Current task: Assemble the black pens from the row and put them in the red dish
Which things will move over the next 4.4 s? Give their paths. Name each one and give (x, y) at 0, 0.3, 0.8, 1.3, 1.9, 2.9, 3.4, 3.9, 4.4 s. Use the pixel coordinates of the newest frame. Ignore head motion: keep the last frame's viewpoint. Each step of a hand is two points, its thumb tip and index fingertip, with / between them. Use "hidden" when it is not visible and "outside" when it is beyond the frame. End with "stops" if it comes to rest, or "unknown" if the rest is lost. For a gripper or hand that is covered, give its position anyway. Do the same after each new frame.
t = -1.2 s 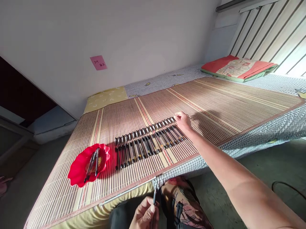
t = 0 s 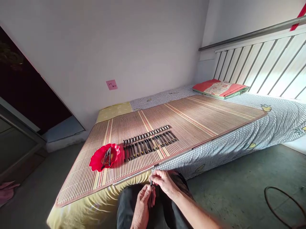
black pen: (151, 190) (151, 191) (152, 191) (153, 188) (154, 192) (150, 192) (149, 189) (157, 184) (180, 132)
pen refill with tip: hidden hidden hidden hidden (158, 174) (158, 181) (159, 190) (164, 184) (182, 132)
left hand: (152, 186)/(154, 194) (152, 186)/(155, 195) (152, 187)/(156, 195) (153, 187)/(155, 193) (154, 188)/(157, 195) (155, 190)/(156, 198) (149, 183)/(156, 194) (152, 184)/(159, 192) (154, 182)/(161, 190)
right hand: (148, 177)/(151, 182) (149, 177)/(151, 182) (152, 175)/(152, 181) (153, 175)/(152, 179) (160, 163)/(159, 165) (161, 167)/(159, 169) (153, 171)/(155, 174) (155, 167)/(156, 170) (173, 126)/(175, 127)

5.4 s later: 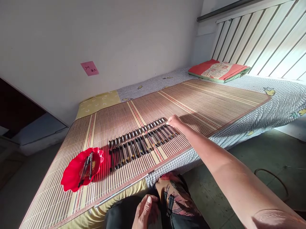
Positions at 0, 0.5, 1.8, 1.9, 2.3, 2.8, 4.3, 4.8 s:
black pen: hidden hidden (88, 162) (87, 162) (122, 195) (146, 208) hidden hidden
pen cap: hidden hidden hidden hidden hidden (149, 209) (167, 118) (166, 118)
left hand: (150, 196)/(158, 202) (150, 196)/(158, 201) (93, 164)/(89, 169) (93, 164)/(89, 170) (124, 204)/(123, 210) (151, 218)/(150, 220) unknown
right hand: (165, 125)/(167, 124) (170, 125)/(172, 126) (134, 190)/(140, 195) (134, 190)/(140, 195) (137, 184)/(138, 193) (147, 184)/(148, 192) (163, 117)/(165, 116) (164, 120)/(165, 120)

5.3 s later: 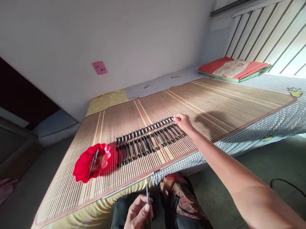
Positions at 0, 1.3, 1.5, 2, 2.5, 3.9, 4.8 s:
black pen: (148, 198) (147, 210) (147, 208) (147, 209) (147, 216) (140, 210) (140, 209)
left hand: (148, 205)/(150, 204) (147, 206)/(153, 214) (148, 209)/(150, 212) (148, 208)/(150, 209) (146, 207)/(154, 213) (150, 210)/(152, 212) (151, 212)/(151, 214)
right hand: (173, 119)/(172, 119) (145, 189)/(148, 193) (146, 189)/(147, 193) (146, 193)/(145, 198) (146, 192)/(148, 193) (156, 182)/(154, 182) (150, 188)/(150, 192)

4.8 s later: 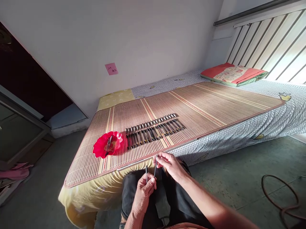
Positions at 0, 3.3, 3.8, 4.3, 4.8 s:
black pen: (147, 176) (183, 123) (186, 124) stops
pen refill with tip: (155, 170) (182, 123) stops
right hand: (156, 157)/(155, 162) (180, 121)/(181, 123) (186, 122)/(184, 123) (157, 151)/(158, 157) (153, 169)/(153, 173)

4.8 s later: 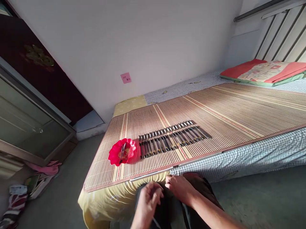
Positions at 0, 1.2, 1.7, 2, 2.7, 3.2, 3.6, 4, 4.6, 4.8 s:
black pen: (122, 151) (119, 148) (170, 181) (172, 184) hidden hidden hidden (165, 174) (170, 188) (171, 191)
pen cap: hidden hidden (174, 172) (177, 173) (210, 118) (194, 120) (194, 120) (198, 121) stops
left hand: (161, 187)/(161, 192) (125, 146)/(122, 152) (174, 183)/(172, 187) (176, 184)/(173, 185) unknown
right hand: (168, 183)/(168, 188) (167, 179)/(168, 184) (167, 177)/(171, 183) (171, 176)/(174, 182) (201, 121)/(206, 123) (191, 120)/(194, 121) (193, 118)/(194, 119) (172, 154)/(173, 159) (168, 176)/(172, 181) (170, 178)/(174, 183)

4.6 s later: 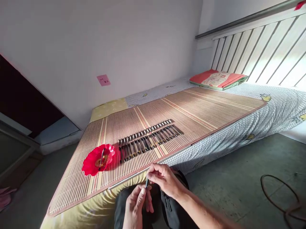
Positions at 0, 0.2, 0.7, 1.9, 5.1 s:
black pen: (146, 188) (148, 189) (149, 195) (145, 184) (179, 129)
pen refill with tip: hidden hidden hidden (165, 175) (177, 130)
left hand: (146, 186)/(150, 192) (152, 191)/(148, 196) (151, 195)/(152, 205) (147, 187)/(151, 196) (127, 189)/(128, 191)
right hand: (144, 176)/(148, 180) (145, 178)/(150, 182) (149, 178)/(148, 185) (171, 155)/(167, 155) (179, 128)/(178, 127)

